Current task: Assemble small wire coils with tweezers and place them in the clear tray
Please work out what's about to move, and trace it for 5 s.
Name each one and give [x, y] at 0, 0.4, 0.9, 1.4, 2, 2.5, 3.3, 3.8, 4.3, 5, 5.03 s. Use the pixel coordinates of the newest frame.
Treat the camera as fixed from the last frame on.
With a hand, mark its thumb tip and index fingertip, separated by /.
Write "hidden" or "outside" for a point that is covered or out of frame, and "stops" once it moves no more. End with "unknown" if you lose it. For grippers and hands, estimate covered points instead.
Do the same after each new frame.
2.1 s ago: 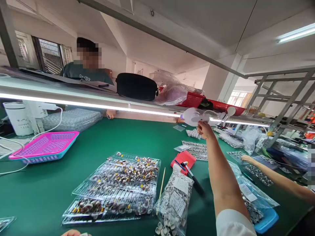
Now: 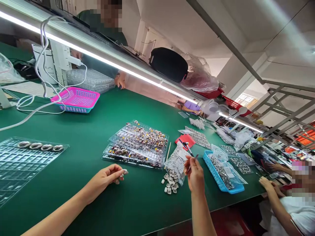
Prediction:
metal tweezers: [192, 161] [164, 157] [154, 163] [148, 168] [149, 165] [149, 167] [147, 167] [146, 169] [147, 173] stops
small white wire coil part: [124, 172] [141, 174] [138, 158] [138, 161] [137, 160] [138, 163] [137, 163] [137, 165] [133, 166] stops
left hand: [126, 170]/[124, 174] [141, 172]/[138, 176] [137, 164]/[137, 167] [139, 168]/[138, 171] [140, 171]/[140, 168] [140, 173]/[140, 170] [139, 173]/[140, 168] [139, 172]/[141, 169] [139, 169]/[139, 171] stops
right hand: [191, 158]/[187, 157] [161, 158]/[156, 157] [149, 166]/[146, 165] [141, 173]/[139, 169] [142, 170]/[141, 168] [142, 170]/[141, 172] [142, 171]/[141, 176] [142, 170]/[141, 179] [140, 175]/[138, 169] stops

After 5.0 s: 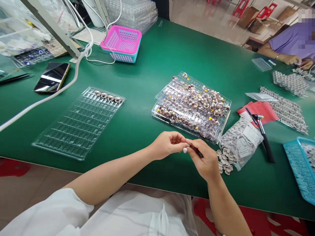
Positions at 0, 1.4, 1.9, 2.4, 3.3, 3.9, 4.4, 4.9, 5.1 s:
metal tweezers: [196, 151] [192, 160] [193, 159] [183, 166] [211, 147] [227, 136] [233, 121] [211, 161] [203, 165]
small white wire coil part: [185, 149] [188, 156] [188, 152] [172, 160] [89, 90] stops
left hand: [190, 146]/[186, 144] [189, 160]/[198, 148] [190, 158]/[195, 142] [176, 161]/[175, 154] [85, 93]/[89, 93] [151, 111]/[152, 101] [160, 103]/[157, 98] [188, 141]/[189, 135] [192, 151]/[193, 149]
right hand: [189, 149]/[185, 142] [186, 155]/[186, 150] [188, 154]/[187, 146] [181, 163]/[173, 155] [179, 156]/[173, 149] [221, 134]/[219, 127] [218, 127]/[217, 123] [202, 158]/[203, 156] [193, 161]/[190, 159]

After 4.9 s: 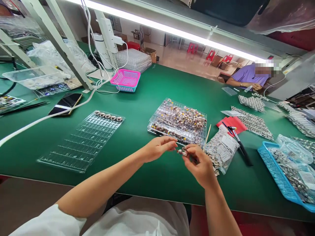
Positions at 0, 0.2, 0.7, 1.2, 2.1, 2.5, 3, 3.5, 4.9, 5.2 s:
metal tweezers: [193, 157] [188, 162] [187, 152] [184, 148] [185, 153] [185, 153] [184, 154] [184, 155] [188, 157] [189, 152]
small white wire coil part: [183, 152] [179, 153] [177, 151] [177, 152] [177, 155] [174, 153] [176, 149] stops
left hand: [175, 143]/[177, 141] [178, 150]/[180, 151] [175, 151]/[173, 148] [175, 152]/[178, 149] [175, 152]/[177, 150] [172, 152]/[180, 148] [175, 151]/[175, 148] stops
right hand: [187, 157]/[188, 155] [181, 160]/[178, 157] [179, 154]/[180, 153] [180, 152]/[178, 151] [180, 155]/[178, 154] [178, 158]/[175, 151] [180, 153]/[178, 149] stops

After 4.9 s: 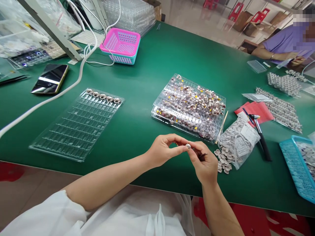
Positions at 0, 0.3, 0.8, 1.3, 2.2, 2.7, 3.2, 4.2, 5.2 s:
metal tweezers: [201, 155] [203, 150] [203, 149] [203, 149] [197, 160] [199, 160] [198, 156] [195, 148] [198, 150]
small white wire coil part: [188, 146] [187, 145] [187, 145] [187, 145] [182, 153] [183, 153] [185, 159] [186, 151] [184, 146]
left hand: [188, 149]/[189, 145] [186, 148]/[187, 145] [185, 148]/[187, 146] [186, 147]/[188, 146] [183, 158]/[180, 148] [185, 157]/[181, 151] [185, 152]/[187, 156] [184, 150]/[192, 148] [188, 147]/[187, 144]
right hand: [190, 151]/[188, 145] [189, 149]/[188, 144] [189, 148]/[187, 143] [188, 149]/[187, 143] [185, 157]/[181, 152] [187, 158]/[183, 152] [192, 158]/[186, 153] [186, 151]/[186, 152] [189, 149]/[189, 147]

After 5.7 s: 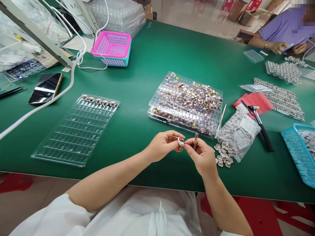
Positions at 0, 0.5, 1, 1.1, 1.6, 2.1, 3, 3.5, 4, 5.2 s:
metal tweezers: [195, 142] [194, 144] [193, 143] [192, 143] [189, 149] [190, 143] [190, 141] [188, 140] [190, 142] hidden
left hand: [185, 142]/[184, 139] [185, 144]/[184, 142] [185, 144]/[181, 142] [184, 145]/[181, 142] [180, 149]/[180, 147] [182, 147]/[188, 146] [182, 148]/[182, 146] [183, 148]/[182, 146] [183, 147]/[182, 144] [185, 146]/[180, 142]

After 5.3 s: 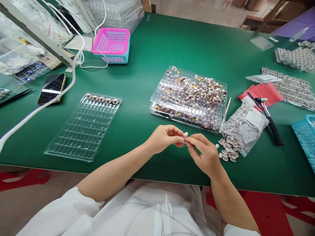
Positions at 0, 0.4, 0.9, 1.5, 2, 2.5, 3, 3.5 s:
metal tweezers: hidden hidden hidden [218, 142] [211, 142] stops
small white wire coil part: [186, 136] [184, 138] [181, 136] [180, 133] stops
left hand: [188, 139]/[183, 136] [184, 137]/[186, 137] [184, 136]/[184, 136] [183, 132]/[183, 131] stops
right hand: [190, 145]/[184, 141] [189, 144]/[183, 139] [190, 145]/[184, 140] [224, 139]/[207, 134] [205, 144]/[204, 139] stops

